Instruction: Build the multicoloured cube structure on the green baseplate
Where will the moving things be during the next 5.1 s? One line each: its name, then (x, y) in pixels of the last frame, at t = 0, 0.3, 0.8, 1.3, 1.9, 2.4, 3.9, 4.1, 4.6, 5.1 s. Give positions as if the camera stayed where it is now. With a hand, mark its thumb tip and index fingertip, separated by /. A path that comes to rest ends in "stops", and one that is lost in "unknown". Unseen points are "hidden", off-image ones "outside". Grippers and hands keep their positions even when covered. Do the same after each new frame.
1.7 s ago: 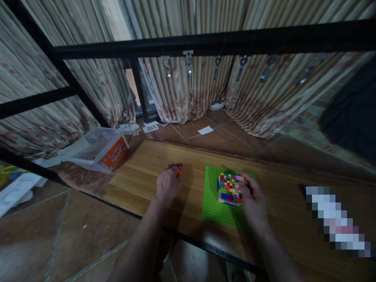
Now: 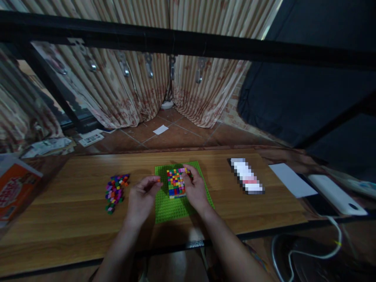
small red brick: (160, 184) (160, 186) (163, 185) (170, 187) (170, 184) (169, 183) (168, 182) hidden hidden hidden
left hand: (162, 183)/(161, 180) (162, 185)/(161, 181) (164, 186)/(167, 184) (171, 188)/(174, 185) (170, 188)/(172, 183) (171, 185)/(170, 181) (169, 184)/(169, 183) (173, 184)/(170, 182) stops

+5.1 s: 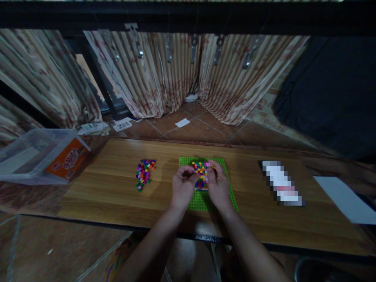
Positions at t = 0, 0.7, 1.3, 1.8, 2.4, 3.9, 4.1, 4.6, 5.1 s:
small orange brick: hidden hidden hidden hidden hidden (158, 170) (182, 174) (190, 177) (191, 176)
left hand: (199, 175)/(195, 173) (202, 175)/(195, 170) (201, 172)/(195, 165) (195, 163)/(199, 162) (194, 162)/(198, 161) (161, 170)/(165, 170) (181, 176)/(186, 175) (190, 179)/(194, 180) (192, 179)/(194, 180)

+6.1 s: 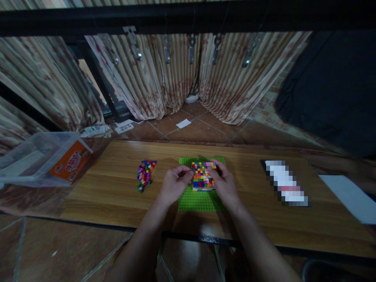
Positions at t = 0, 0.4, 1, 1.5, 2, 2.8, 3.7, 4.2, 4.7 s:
left hand: (194, 173)/(194, 176) (196, 174)/(193, 178) (197, 173)/(194, 175) (197, 173)/(194, 175) (193, 171)/(194, 174) (196, 177)/(193, 172) (195, 179)/(195, 175) (154, 165)/(157, 160) (155, 165)/(157, 164)

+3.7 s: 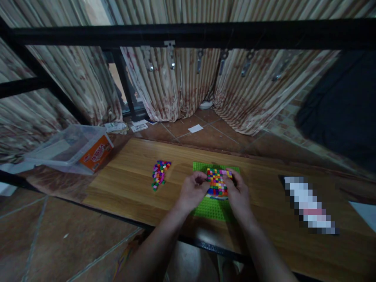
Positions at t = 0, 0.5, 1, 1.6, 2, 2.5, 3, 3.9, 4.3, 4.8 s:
small pink brick: hidden hidden hidden (209, 177) (214, 183) (216, 183) (216, 184) (217, 186) hidden hidden
left hand: (210, 184)/(210, 180) (170, 166)/(172, 161) (170, 165)/(172, 165) (209, 177)/(213, 175) (215, 184)/(217, 180) (216, 185)/(220, 183) (215, 186)/(219, 185) (216, 187)/(220, 187) (215, 187)/(219, 185) (214, 187)/(218, 184)
right hand: (225, 175)/(225, 170) (225, 175)/(225, 171) (224, 175)/(224, 171) (225, 175)/(224, 170) (225, 175)/(224, 170) (225, 175)/(224, 169) (225, 175)/(224, 169) (225, 175)/(224, 169) (223, 180)/(227, 167) (220, 184)/(227, 167)

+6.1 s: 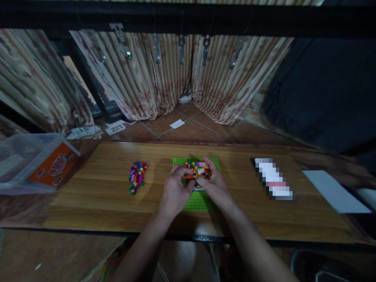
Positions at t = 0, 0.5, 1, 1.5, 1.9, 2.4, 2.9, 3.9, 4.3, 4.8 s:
small purple brick: hidden hidden hidden hidden hidden hidden hidden (168, 164) (176, 166) (185, 174)
left hand: (192, 180)/(194, 175) (192, 181)/(195, 177) (146, 169)/(150, 165) (143, 169)/(146, 168) (146, 169)/(145, 168) (146, 167)/(146, 168) (148, 166)/(145, 167) (169, 166)/(171, 167) (176, 168)/(178, 167) (185, 177)/(189, 176)

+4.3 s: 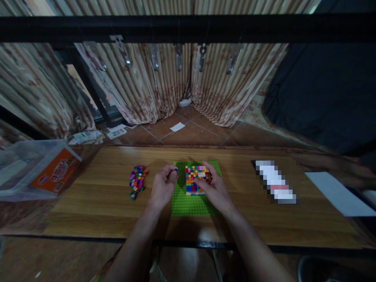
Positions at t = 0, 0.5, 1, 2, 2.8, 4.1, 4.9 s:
small purple brick: (176, 170) (185, 178) (190, 183) (189, 183) hidden hidden hidden
left hand: (176, 173)/(178, 172) (186, 181)/(189, 180) (189, 186)/(192, 188) (188, 186)/(193, 183) (188, 182)/(190, 180) (184, 178)/(185, 184) (188, 183)/(191, 187)
right hand: (197, 178)/(201, 162) (196, 178)/(201, 163) (198, 177)/(201, 163) (196, 179)/(201, 162) (195, 181)/(201, 163) (194, 190)/(191, 186) (196, 185)/(193, 183)

